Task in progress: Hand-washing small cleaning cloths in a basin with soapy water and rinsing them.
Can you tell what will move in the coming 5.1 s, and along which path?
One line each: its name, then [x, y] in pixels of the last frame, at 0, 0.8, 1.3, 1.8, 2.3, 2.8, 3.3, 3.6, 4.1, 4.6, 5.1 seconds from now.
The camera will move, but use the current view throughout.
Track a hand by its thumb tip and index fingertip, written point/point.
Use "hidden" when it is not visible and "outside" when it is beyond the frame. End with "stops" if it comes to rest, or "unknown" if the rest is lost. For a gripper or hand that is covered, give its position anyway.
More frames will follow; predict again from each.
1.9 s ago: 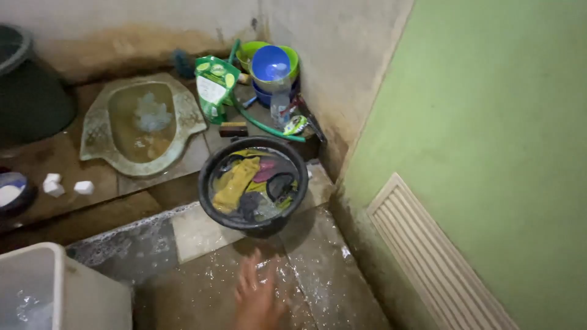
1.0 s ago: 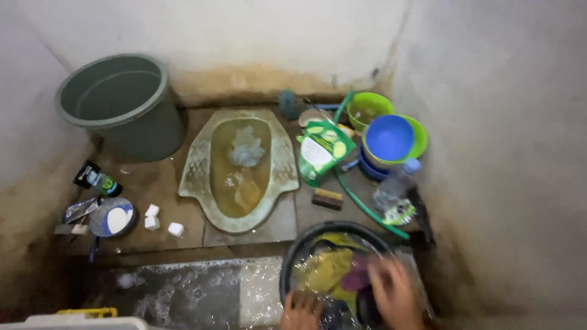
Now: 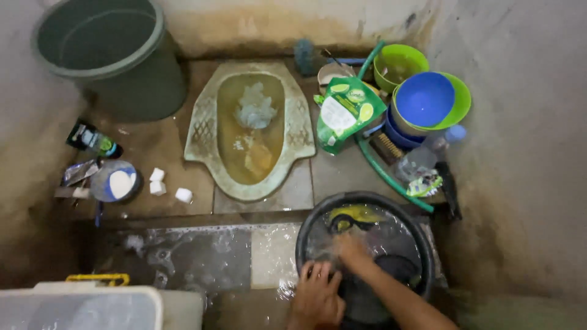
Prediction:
mustard yellow cloth: [341, 241] [342, 240] [333, 232] [266, 321] [260, 295] [283, 306] [290, 318] [292, 324] outside [281, 288] [299, 303]
left hand: [339, 304]/[340, 279] [300, 313]/[305, 289] [275, 314]/[279, 288] outside/[252, 268] [248, 287]/[262, 277] outside/[255, 276] [286, 318]/[284, 306] outside/[280, 326] outside [273, 318]/[247, 284] outside
right hand: [336, 248]/[341, 250] [338, 259]/[338, 246] [350, 233]/[345, 227] [290, 291]/[280, 282] [284, 319]/[297, 275] [269, 317]/[274, 312] outside outside/[295, 313] [303, 327]/[307, 326] [276, 317]/[277, 297] [302, 295]/[269, 298]

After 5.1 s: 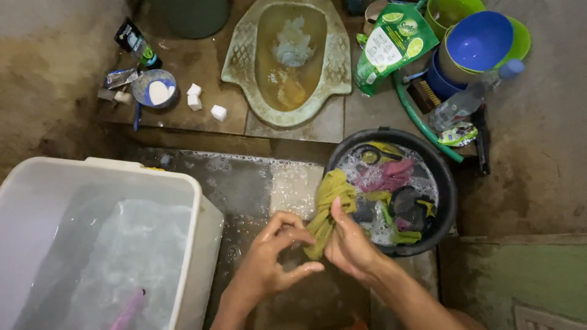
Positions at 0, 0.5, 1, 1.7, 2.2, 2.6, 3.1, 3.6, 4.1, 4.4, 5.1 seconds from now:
black round basin: [390, 192] [390, 192] [390, 192] [390, 192] [390, 192] [387, 192] [383, 215] [401, 229] [412, 231] stops
mustard yellow cloth: [330, 207] [333, 207] [328, 208] [338, 196] [356, 124] [346, 121] stops
yellow and dark grey cloth: [410, 205] [410, 205] [410, 205] [410, 205] [410, 205] [410, 205] [410, 205] [410, 205] [440, 232] [483, 205] [404, 235]
left hand: [322, 267]/[313, 242] [322, 249]/[317, 240] [311, 234]/[311, 239] [337, 272]/[341, 248] [304, 225]/[302, 225] [308, 225]/[311, 214] [344, 240]/[316, 213] [350, 233]/[333, 197] [415, 242]/[411, 207] [421, 222]/[413, 210] [373, 234]/[377, 232]
right hand: [337, 197]/[301, 202] [343, 196]/[302, 200] [352, 189]/[295, 202] [357, 185]/[311, 202] [344, 128]/[352, 123] [347, 243]/[362, 224] [375, 266]/[374, 267] [372, 294]/[381, 278] [430, 240]/[432, 226] [465, 227]/[451, 217] [403, 244]/[398, 240]

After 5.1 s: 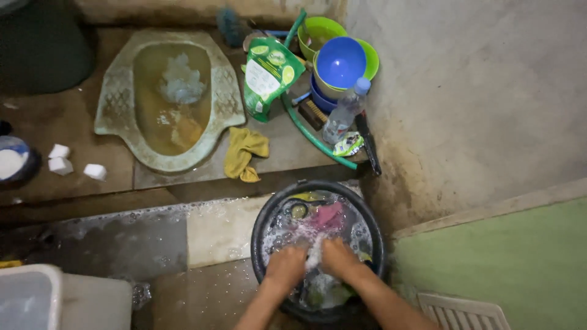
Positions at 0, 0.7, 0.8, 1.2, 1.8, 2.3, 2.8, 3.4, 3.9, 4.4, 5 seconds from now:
yellow and dark grey cloth: [314, 257] [247, 268] [223, 270] [226, 271] [204, 273] [217, 285] [234, 289] [230, 274] [264, 153] stops
pink cloth: [327, 217] [327, 217] [327, 217] [327, 217] [327, 217] [327, 217] [327, 217] [327, 217] [327, 217] [311, 229] [356, 236]
left hand: [299, 257]/[303, 253] [261, 252]/[264, 247] [243, 280]/[234, 239] [235, 296]/[236, 284] [199, 247]/[211, 247] [200, 293]/[200, 233] [222, 276]/[229, 269] [231, 284]/[225, 281] [233, 288]/[223, 254] [262, 283]/[267, 259] [315, 253]/[310, 247]
right hand: [327, 259]/[322, 256] [292, 245]/[289, 229] [272, 246]/[260, 226] [263, 220]/[251, 236] [218, 246]/[212, 245] [212, 281]/[213, 294] [227, 312]/[219, 301] [233, 278]/[228, 262] [270, 173]/[290, 162] [316, 225]/[321, 225] [380, 225]/[371, 217]

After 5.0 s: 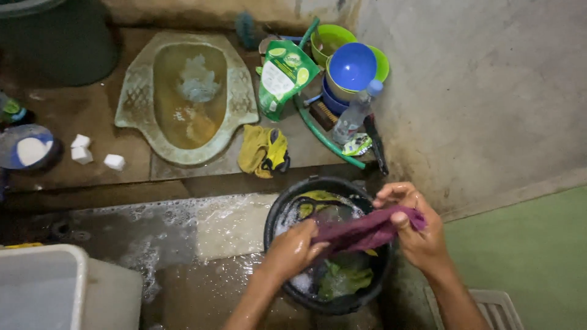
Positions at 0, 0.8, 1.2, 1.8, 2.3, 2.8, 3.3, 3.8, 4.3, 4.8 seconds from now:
pink cloth: [365, 230] [328, 236] [338, 211] [221, 231] [210, 259] [235, 250] [244, 288] [226, 285] [221, 280] [261, 136]
left hand: [324, 246]/[319, 240] [317, 250]/[316, 241] [326, 226]/[334, 247] [247, 260]/[248, 242] [211, 247]/[219, 223] [214, 265]/[227, 218] [234, 260]/[236, 258] [223, 300]/[223, 301] [228, 297]/[226, 280] [242, 295]/[240, 255]
right hand: [393, 215]/[383, 209] [340, 237]/[331, 234] [346, 207]/[344, 207] [244, 187]/[245, 184] [258, 228]/[245, 218] [232, 268]/[228, 258] [233, 307]/[232, 291] [221, 261]/[236, 292] [231, 285]/[215, 259] [253, 156]/[273, 128]

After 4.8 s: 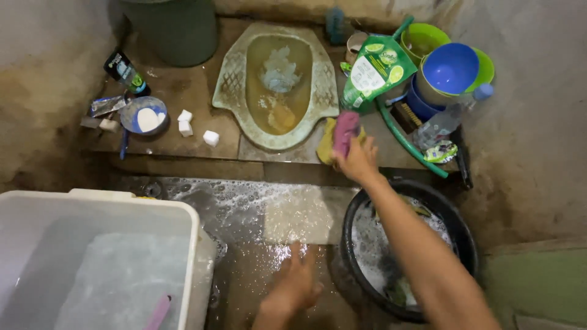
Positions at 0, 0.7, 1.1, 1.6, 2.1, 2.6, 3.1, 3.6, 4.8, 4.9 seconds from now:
yellow and dark grey cloth: [417, 209] [392, 210] [467, 215] [468, 234] [418, 224] [359, 232] [375, 229] [292, 226] [298, 258] [297, 258]
left hand: [315, 285]/[313, 246] [340, 261]/[348, 237] [431, 251]/[425, 205] [420, 208]/[423, 207] [413, 237]/[405, 234] [335, 238]/[338, 220] [366, 257]/[355, 211] [289, 228]/[289, 205] [288, 269]/[286, 261] [293, 272]/[290, 271]
right hand: [333, 151]/[356, 127] [410, 215]/[400, 201] [482, 207]/[465, 195] [498, 219]/[479, 213] [402, 238]/[398, 209] [367, 240]/[361, 223] [374, 208]/[375, 202] [309, 243]/[320, 197] [312, 269]/[305, 249] [310, 266]/[304, 248]

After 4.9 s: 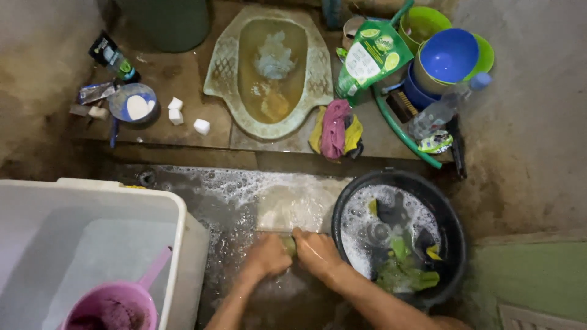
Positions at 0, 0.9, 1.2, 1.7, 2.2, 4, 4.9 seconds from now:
yellow and dark grey cloth: [289, 245] [379, 138] stops
yellow and dark grey cloth: [385, 212] [385, 212] [374, 205] [417, 225] [407, 232] [316, 257] [300, 228]
left hand: [285, 258]/[282, 258] [297, 253]/[298, 230] [317, 249]/[319, 231] [402, 236]/[393, 193] [387, 235]/[400, 209] [325, 261]/[308, 251] [297, 209]/[305, 206]
right hand: [303, 252]/[297, 235] [384, 181]/[392, 183] [383, 192]/[377, 189] [433, 205]/[426, 204] [420, 236]/[398, 223] [326, 240]/[316, 249] [302, 240]/[313, 209]

